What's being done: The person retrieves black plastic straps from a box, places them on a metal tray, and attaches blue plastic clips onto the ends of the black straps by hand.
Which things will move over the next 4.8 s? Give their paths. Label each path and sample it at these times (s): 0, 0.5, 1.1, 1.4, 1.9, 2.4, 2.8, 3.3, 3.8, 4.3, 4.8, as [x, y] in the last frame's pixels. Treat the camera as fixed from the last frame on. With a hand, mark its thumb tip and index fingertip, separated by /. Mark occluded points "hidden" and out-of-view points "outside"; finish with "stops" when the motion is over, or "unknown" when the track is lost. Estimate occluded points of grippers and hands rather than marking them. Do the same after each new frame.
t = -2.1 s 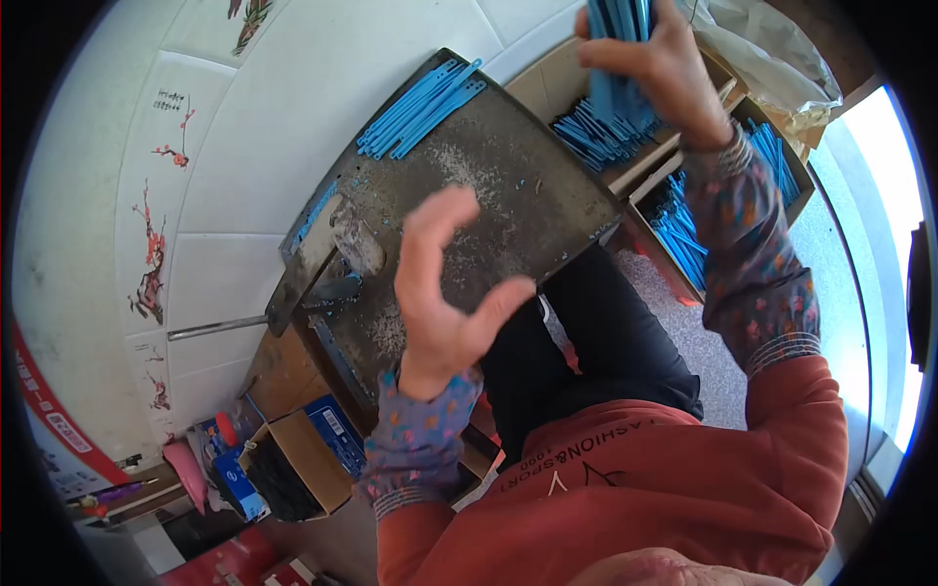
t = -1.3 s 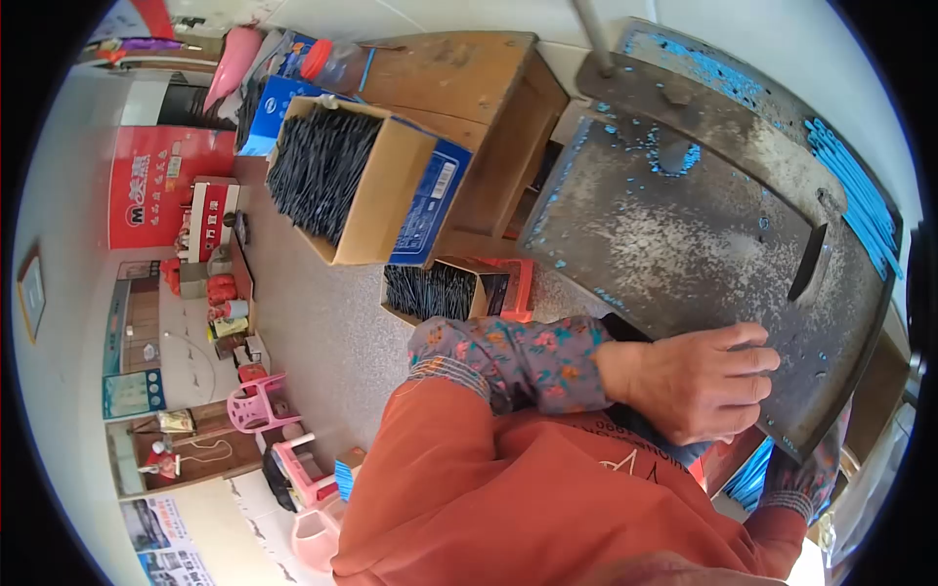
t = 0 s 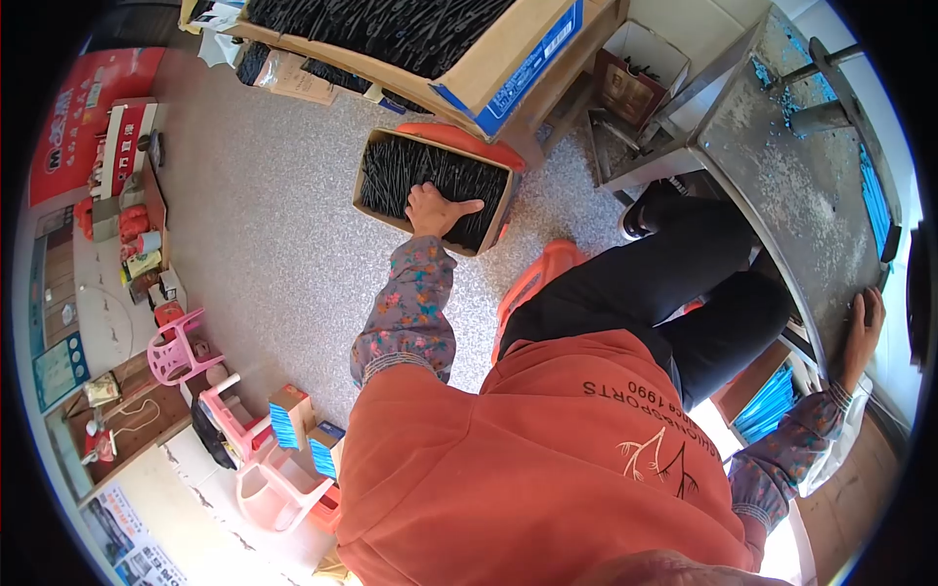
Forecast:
large bundle of black straps: [428, 182] [436, 179] [399, 180] [377, 202] [282, 180] [870, 134] [807, 177] [808, 198] [801, 191] [813, 192] [824, 207]
left hand: [475, 204]/[431, 195] [454, 198]/[433, 189] [406, 194]/[392, 184] [379, 194]/[380, 190] [263, 189]/[272, 158] [869, 152]/[873, 135] [771, 170]/[804, 147] [777, 222]/[829, 171] [777, 202]/[814, 159] [801, 167]/[814, 147] [820, 150]/[830, 138]
right hand: [859, 301]/[867, 291] [857, 302]/[865, 291] [856, 303]/[863, 292] [855, 303]/[862, 293] [855, 301]/[861, 290] [859, 306]/[864, 301] [859, 310]/[870, 304] [805, 222]/[815, 186] [807, 194]/[814, 178] [810, 212]/[838, 188] [829, 229]/[866, 208]

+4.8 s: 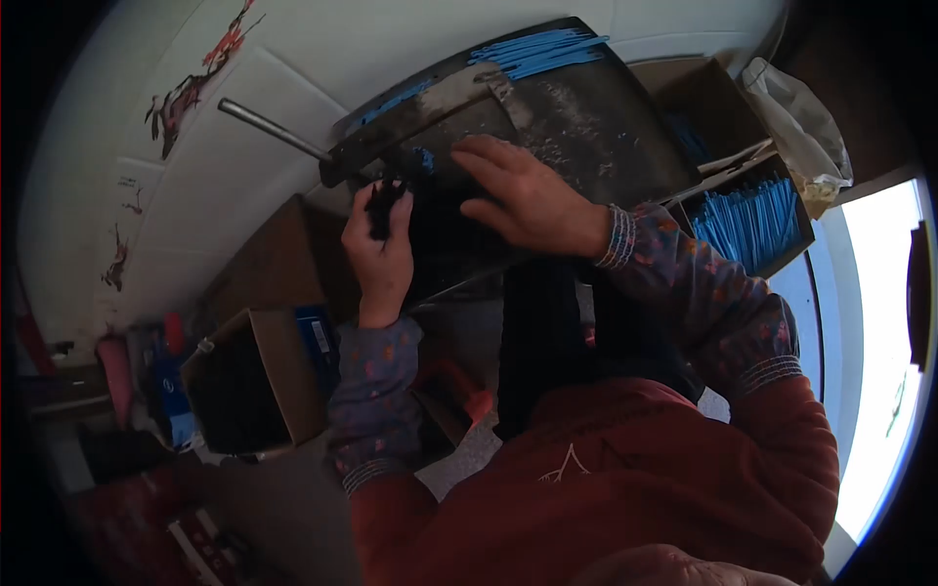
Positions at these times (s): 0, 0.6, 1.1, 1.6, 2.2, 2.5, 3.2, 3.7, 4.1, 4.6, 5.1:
large bundle of black straps: [444, 223] [414, 248] [443, 232] [447, 228] [426, 234] [436, 231] [434, 238] [401, 226] stops
small bunch of black straps: [384, 207] [272, 240] [392, 217] [395, 213] [400, 248] [412, 248] [400, 239] [464, 137] [457, 141] [461, 139] [460, 131]
blue plastic strip: hidden hidden hidden hidden hidden hidden hidden [564, 67] [562, 80] [546, 101] [528, 109]
left hand: [403, 204]/[395, 186] [252, 216]/[257, 218] [400, 231]/[384, 220] [411, 232]/[389, 220] [404, 290]/[380, 254] [420, 291]/[398, 252] [403, 263]/[392, 245] [488, 138]/[493, 135] [488, 130]/[487, 124] [488, 127]/[492, 117] [494, 119]/[487, 108]
right hand: [478, 207]/[456, 153] [432, 245]/[410, 210] [536, 159]/[513, 137] [504, 169]/[478, 156] [497, 248]/[478, 230] [498, 241]/[483, 229] [461, 179]/[459, 178] [546, 73]/[536, 64] [548, 83]/[545, 78] [549, 110]/[536, 102] [532, 107]/[521, 108]

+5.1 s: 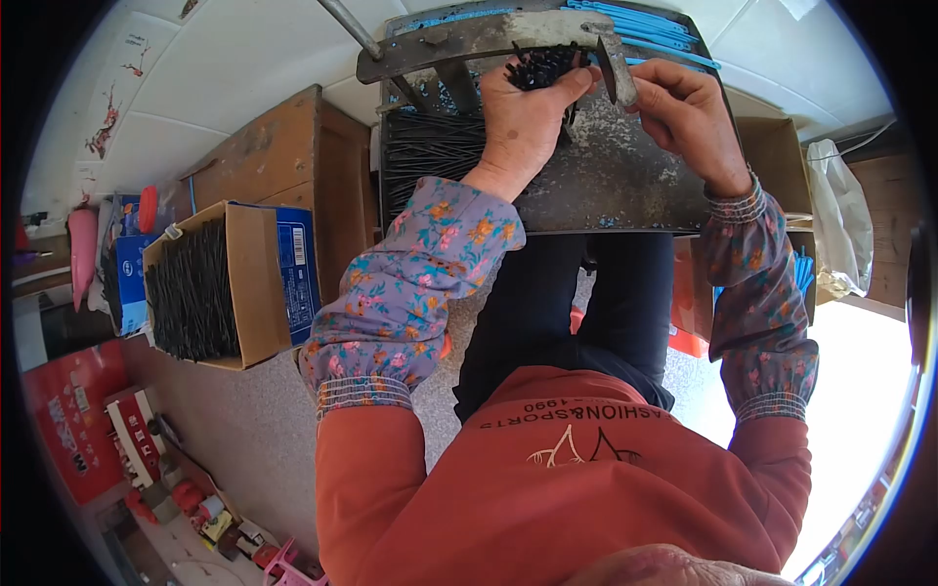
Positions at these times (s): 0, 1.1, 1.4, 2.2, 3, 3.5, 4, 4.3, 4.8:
blue plastic strip: [633, 85] [673, 155] [673, 155] [673, 155] [673, 155] [673, 155] [636, 225] [663, 226] [663, 226]
blue plastic strip: hidden [665, 67] [657, 83] [666, 131] [666, 131] [666, 131] [639, 218] [671, 217] [671, 217]
blue plastic strip: hidden hidden hidden [654, 44] [640, 77] [631, 64] [640, 208] [668, 199] [668, 199]
left hand: [588, 78]/[585, 63] [583, 79]/[592, 71] [576, 76]/[581, 64] [584, 82]/[592, 80] [590, 84]/[585, 69] [586, 80]/[579, 69] [593, 78]/[590, 70] [585, 80]/[587, 79] [587, 85]/[595, 83]
right hand: [633, 85]/[618, 79] [641, 57]/[634, 46] [646, 93]/[636, 84] [644, 51]/[639, 39] [635, 92]/[622, 88] [632, 83]/[627, 75] [661, 212]/[661, 203] [624, 28]/[615, 4] [656, 92]/[654, 81]

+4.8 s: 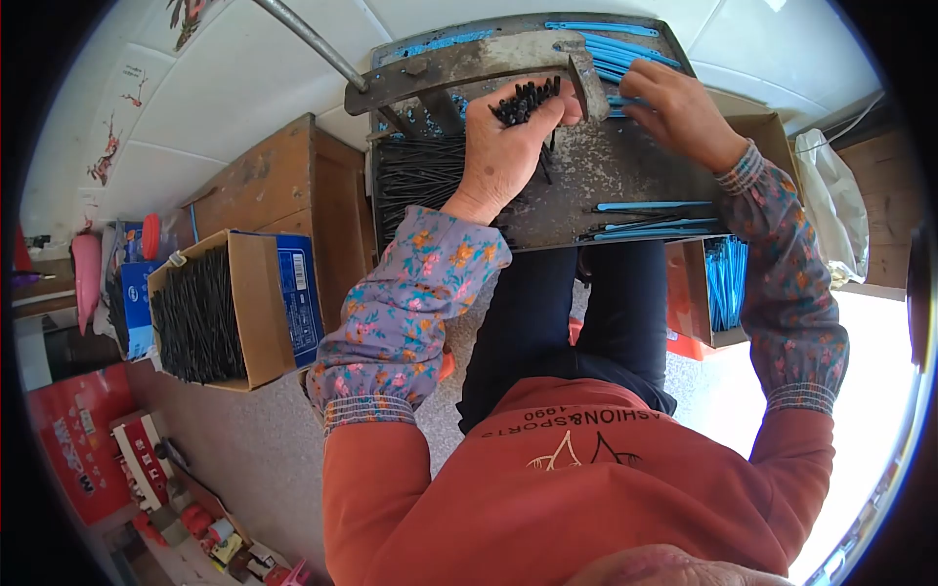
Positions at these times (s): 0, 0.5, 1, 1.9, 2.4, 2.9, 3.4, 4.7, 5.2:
blue plastic strip: [633, 111] [602, 87] [639, 163] stops
blue plastic strip: hidden hidden [621, 119] [654, 141] [648, 188] stops
blue plastic strip: hidden hidden hidden [633, 105] [621, 95] [605, 79] [609, 81] [647, 171] [647, 171]
left hand: [562, 103]/[569, 100] [563, 98]/[564, 87] [564, 104]/[570, 97] [551, 99]/[559, 93] [556, 98]/[560, 87] [553, 104]/[550, 90] [568, 99]/[566, 88] [558, 98]/[566, 91] [556, 102]/[557, 89]
right hand: [633, 102]/[630, 91] [605, 93]/[606, 92] [618, 112]/[618, 103] [639, 114]/[637, 108] [614, 115]/[609, 105] [600, 94]/[594, 96] [617, 92]/[620, 95] [636, 119]/[633, 106] [634, 101]/[633, 91]

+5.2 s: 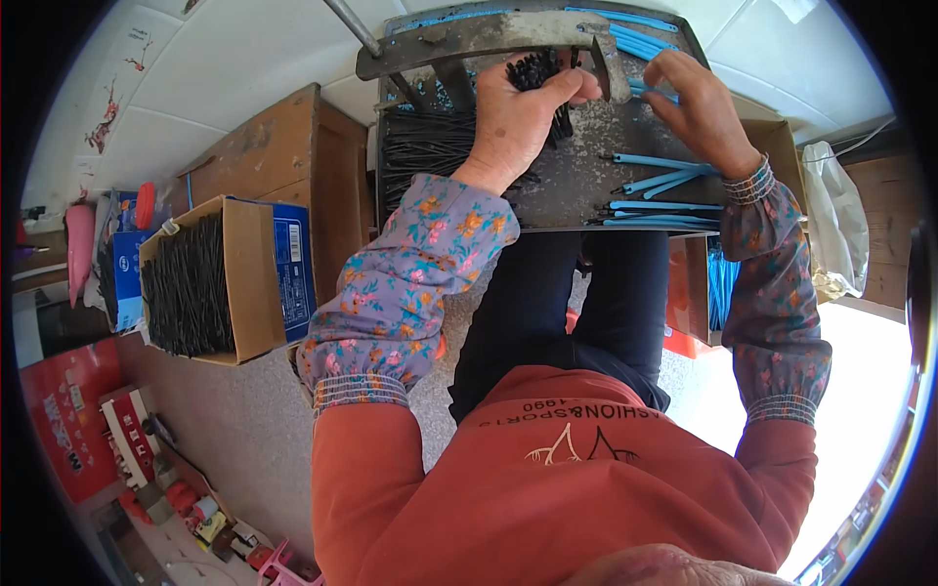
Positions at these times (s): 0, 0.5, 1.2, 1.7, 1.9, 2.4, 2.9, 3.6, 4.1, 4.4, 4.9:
small bunch of black straps: [536, 75] [542, 73] [534, 76] [541, 76] [541, 79] [551, 87] [538, 70] [543, 73] [561, 85] [543, 70] [531, 98]
blue plastic strip: [663, 161] [663, 161] [655, 171] [650, 178] [667, 189] hidden hidden hidden hidden hidden hidden
blue plastic strip: [652, 91] [626, 77] [658, 144] [636, 156] [658, 178] [658, 178] [658, 178] [658, 178] [658, 178] hidden hidden
blue plastic strip: hidden hidden hidden [636, 110] [641, 110] [649, 101] [630, 78] [638, 67] [658, 132] [705, 148] [669, 124]
left hand: [576, 82]/[578, 70] [581, 78]/[579, 69] [574, 80]/[578, 71] [571, 81]/[585, 77] [580, 84]/[591, 75] [589, 90]/[601, 83] [576, 75]/[581, 63] [571, 67]/[576, 69] [596, 83]/[601, 93] [583, 77]/[584, 94] [568, 123]/[567, 138]
right hand: [652, 91]/[652, 81] [625, 76]/[612, 79] [646, 106]/[643, 103] [671, 148]/[663, 137] [668, 145]/[658, 134] [660, 114]/[656, 103] [628, 89]/[622, 94] [647, 77]/[644, 74] [662, 150]/[659, 133] [658, 158]/[646, 142] [662, 143]/[657, 128]

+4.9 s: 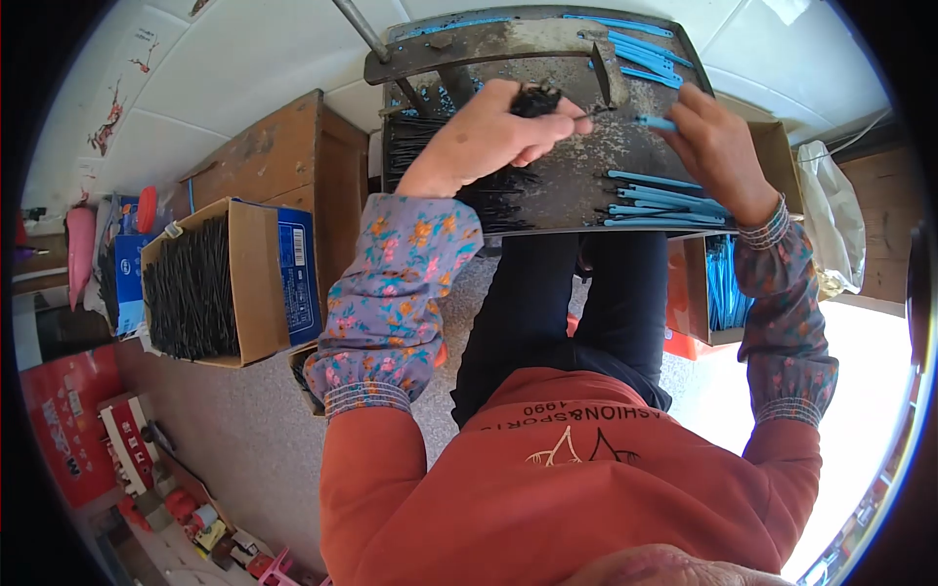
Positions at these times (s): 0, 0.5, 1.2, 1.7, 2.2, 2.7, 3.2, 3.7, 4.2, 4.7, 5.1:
small bunch of black straps: [535, 103] [462, 76] [534, 75] [542, 78] [541, 84] [542, 85] [540, 79] [550, 82] [541, 81] [547, 81] [550, 75]
blue plastic strip: [667, 126] [653, 141] [653, 141] [653, 141] [653, 141] [653, 141] [653, 141] hidden hidden hidden hidden
blue plastic strip: hidden [644, 77] [622, 72] [621, 69] [662, 148] [662, 148] [662, 148] [662, 148] [662, 148] [662, 148] hidden
blue plastic strip: hidden hidden hidden hidden hidden [647, 94] [628, 76] [652, 145] [661, 163] [661, 163] hidden
blue plastic strip: hidden hidden hidden hidden hidden hidden hidden hidden [633, 73] [647, 95] [631, 162]
left hand: [571, 126]/[569, 141] [537, 85]/[552, 82] [576, 81]/[573, 73] [581, 81]/[577, 74] [580, 81]/[588, 72] [575, 86]/[583, 75] [572, 84]/[580, 81] stops
right hand: [659, 145]/[655, 130] [638, 79]/[628, 66] [622, 94]/[615, 95] [628, 88]/[631, 85] [622, 63]/[619, 45] [657, 80]/[655, 67] [626, 92]/[617, 92] [650, 114]/[646, 107] [625, 89]/[620, 91] [647, 99]/[641, 92] [645, 166]/[644, 163]

